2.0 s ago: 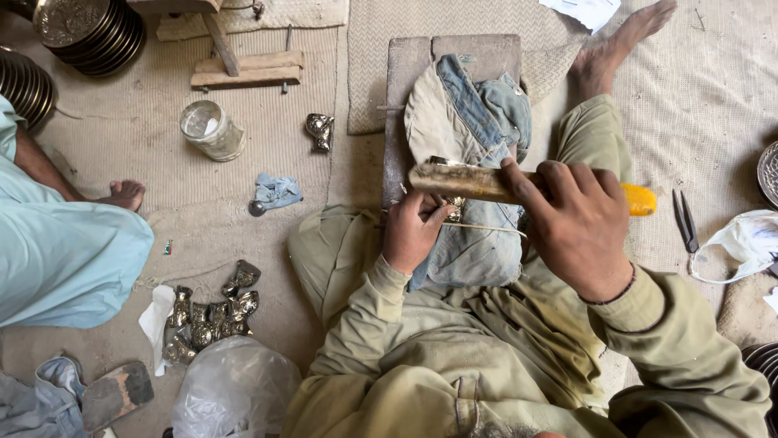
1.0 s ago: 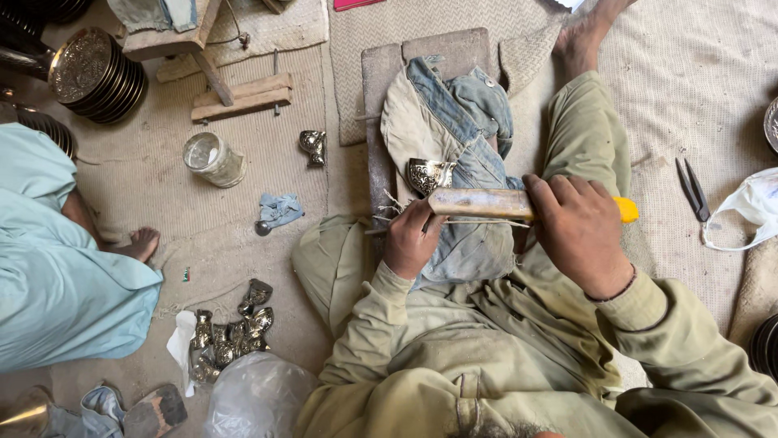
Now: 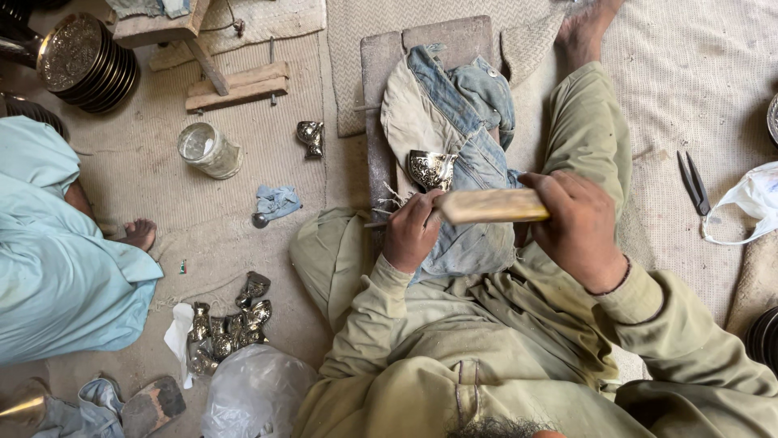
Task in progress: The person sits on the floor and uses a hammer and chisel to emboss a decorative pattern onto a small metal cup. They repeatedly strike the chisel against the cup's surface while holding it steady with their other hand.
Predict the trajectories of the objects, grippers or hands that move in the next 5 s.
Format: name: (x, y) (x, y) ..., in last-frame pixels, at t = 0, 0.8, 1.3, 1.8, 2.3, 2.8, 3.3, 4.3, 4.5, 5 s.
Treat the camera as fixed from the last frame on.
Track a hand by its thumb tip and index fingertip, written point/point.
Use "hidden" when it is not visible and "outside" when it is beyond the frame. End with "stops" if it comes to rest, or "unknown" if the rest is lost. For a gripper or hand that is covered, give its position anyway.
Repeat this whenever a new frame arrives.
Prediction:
wooden mallet stick with yellow handle: (517, 206) (516, 203) (525, 202) (515, 176) (512, 200) (542, 201) (508, 238) (532, 245) (527, 244) (571, 255)
small dark metal chisel: (434, 212) (434, 210) (426, 209) (418, 208) (416, 207) (357, 208) (340, 180) (346, 184) (338, 193) (313, 200)
left hand: (440, 211)/(438, 191) (443, 212)/(439, 191) (441, 210)/(442, 195) (437, 204)/(426, 191) (435, 205)/(425, 195) (379, 192)/(364, 190) (356, 180)/(344, 172) (360, 183)/(350, 175) (353, 192)/(343, 183) (326, 194)/(318, 189)
right hand: (536, 206)/(527, 176) (532, 204)/(524, 180) (529, 205)/(526, 181) (524, 188)/(519, 154) (520, 203)/(505, 172) (539, 224)/(547, 192) (482, 352)/(469, 329) (500, 295)/(503, 294) (498, 290)/(503, 284) (571, 267)/(571, 258)

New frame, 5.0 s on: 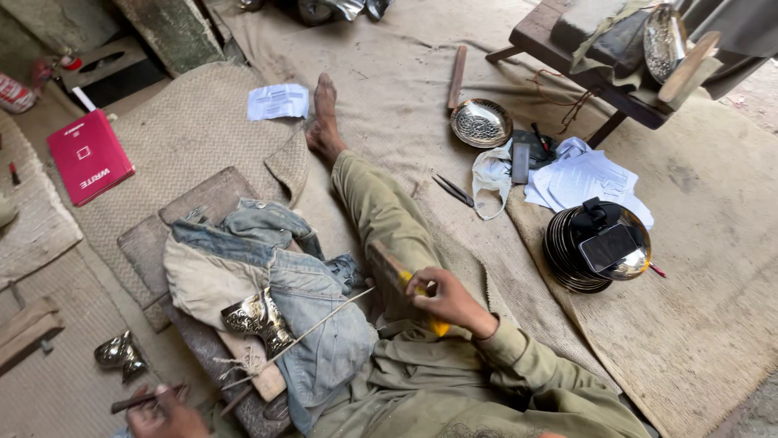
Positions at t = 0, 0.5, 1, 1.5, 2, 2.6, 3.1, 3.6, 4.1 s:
wooden mallet stick with yellow handle: (407, 286) (374, 312) (394, 248) (391, 263) (357, 236) (294, 223) (275, 220) (273, 223) (268, 217)
small dark metal chisel: (146, 398) (221, 317) (238, 272) (220, 295) (221, 271) (231, 261) (226, 260) (228, 261) (232, 262)
left hand: (160, 381)/(146, 382) (224, 319)/(221, 308) (240, 277)/(236, 269) (229, 285)/(225, 275) (247, 276)/(230, 268) (257, 266)/(231, 264) (254, 266)/(224, 262) (257, 268)/(229, 263) (259, 271)/(232, 263)
right hand: (412, 297)/(408, 290) (434, 317)/(421, 312) (381, 272)/(378, 246) (385, 278)/(378, 263) (348, 280)/(341, 249) (321, 255)/(306, 217) (304, 244)/(289, 214) (295, 241)/(287, 216) (283, 239)/(281, 215)

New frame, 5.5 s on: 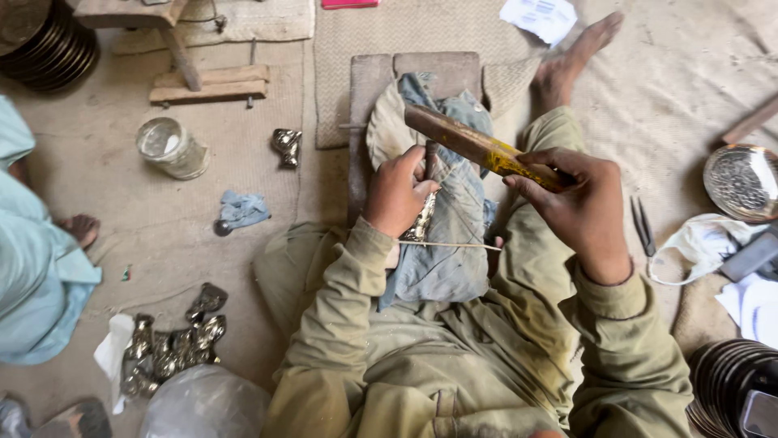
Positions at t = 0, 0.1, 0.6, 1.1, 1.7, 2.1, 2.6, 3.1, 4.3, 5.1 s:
wooden mallet stick with yellow handle: (496, 155) (498, 137) (482, 162) (487, 140) (501, 157) (500, 164) (492, 183) (498, 190) (492, 219) (525, 191)
small dark metal chisel: (429, 163) (431, 163) (430, 168) (431, 171) (436, 175) (438, 176) (437, 178) (438, 186) (426, 196) (427, 161)
left hand: (439, 186)/(428, 162) (439, 186)/(428, 167) (438, 188)/(428, 163) (437, 191)/(433, 160) (440, 191)/(434, 166) (438, 191)/(434, 166) (439, 197)/(440, 169) (442, 203)/(444, 174) (436, 204)/(440, 184) (434, 177)/(432, 147)
right hand: (512, 180)/(526, 163) (513, 178)/(528, 160) (505, 186)/(519, 167) (505, 191)/(519, 177) (514, 199)/(534, 182) (517, 209)/(536, 195) (514, 222)/(533, 208) (513, 233)/(535, 221) (509, 260)/(534, 252) (505, 204)/(524, 189)

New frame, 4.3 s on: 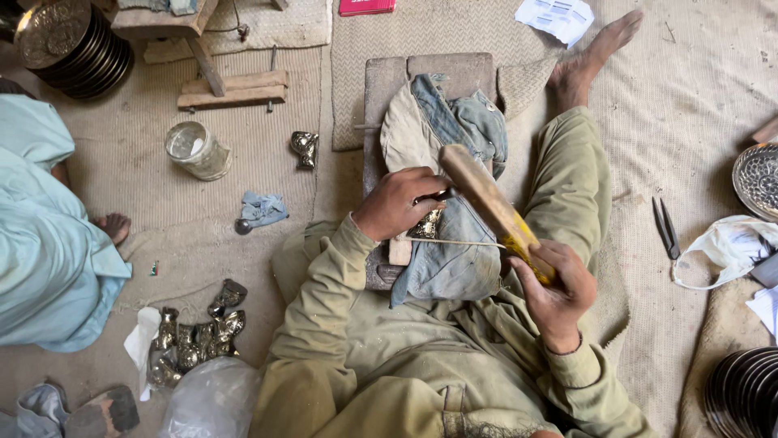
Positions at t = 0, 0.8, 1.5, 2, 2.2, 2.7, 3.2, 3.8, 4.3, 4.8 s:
wooden mallet stick with yellow handle: (501, 219) (535, 191) (524, 183) (532, 180) (534, 175) (523, 184) (520, 190) (525, 198) (526, 192) (517, 203)
small dark metal chisel: (434, 197) (435, 162) (442, 169) (439, 173) (442, 170) (443, 168) (443, 171) (448, 171) (446, 174) (443, 180)
left hand: (444, 205)/(448, 185) (442, 178)/(439, 148) (444, 181)/(443, 157) (443, 185)/(443, 158) (442, 185)/(444, 156) (442, 183)/(445, 154) (442, 185)/(447, 159) (445, 186)/(452, 157) (444, 190)/(451, 163) (442, 193)/(449, 169)
right hand: (519, 261)/(544, 253) (514, 204)/(533, 189) (521, 190)/(523, 162) (513, 186)/(530, 167) (517, 178)/(530, 163) (522, 188)/(524, 168) (515, 193)/(523, 177) (526, 203)/(526, 184) (531, 204)/(529, 179) (518, 200)/(524, 191)

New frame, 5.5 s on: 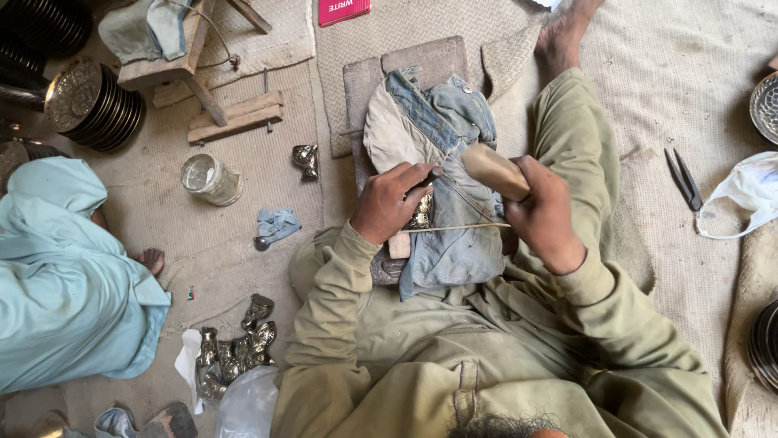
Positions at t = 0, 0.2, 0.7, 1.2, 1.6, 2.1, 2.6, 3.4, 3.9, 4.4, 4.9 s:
wooden mallet stick with yellow handle: (509, 180) (512, 186) (508, 195) (689, 234) (676, 255) (659, 283) (565, 196) (542, 180) (538, 174) (545, 158) (537, 154)
small dark metal chisel: (428, 179) (423, 181) (415, 190) (315, 193) (331, 187) (324, 190) (436, 153) (458, 162) (457, 160) stops
left hand: (431, 189)/(431, 167) (429, 189)/(429, 167) (421, 194)/(417, 178) (328, 190)/(315, 180) (344, 189)/(335, 176) (341, 186)/(328, 178) (448, 170)/(445, 150) (459, 175)/(466, 148) (458, 175)/(461, 146) (457, 174)/(464, 141) (454, 176)/(456, 140)
right hand: (515, 190)/(509, 168) (516, 190)/(507, 165) (507, 208)/(506, 181) (634, 228)/(650, 227) (684, 263)/(704, 258) (596, 256)/(619, 250) (545, 227)/(556, 219) (551, 202)/(551, 172) (548, 197)/(553, 169) (541, 186)/(550, 168) (547, 185)/(544, 167)

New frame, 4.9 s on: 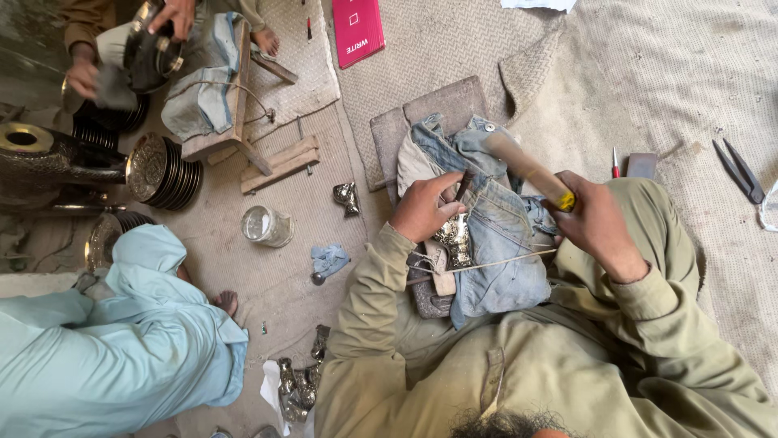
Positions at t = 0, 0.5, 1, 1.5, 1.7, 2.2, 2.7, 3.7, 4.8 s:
wooden mallet stick with yellow handle: (542, 180) (536, 181) (537, 168) (532, 174) (534, 171) (529, 176) (532, 159) (525, 161) (508, 164)
small dark metal chisel: (461, 190) (456, 185) (461, 187) (459, 187) (457, 188) (457, 189) (454, 187) (452, 190) (445, 189)
left hand: (464, 208)/(462, 174) (461, 206)/(460, 176) (462, 208)/(464, 182) (462, 210)/(462, 182) (461, 207)/(459, 180) (461, 208)/(464, 185) (459, 208)/(463, 182) (455, 209)/(462, 189) (452, 211)/(456, 192)
right hand: (556, 210)/(551, 192) (553, 200)/(548, 179) (552, 195)/(552, 177) (544, 194)/(542, 176) (555, 187)/(551, 172) (543, 188)/(543, 170) (538, 187)/(534, 170) (543, 176)/(537, 161) (521, 179)/(517, 160)

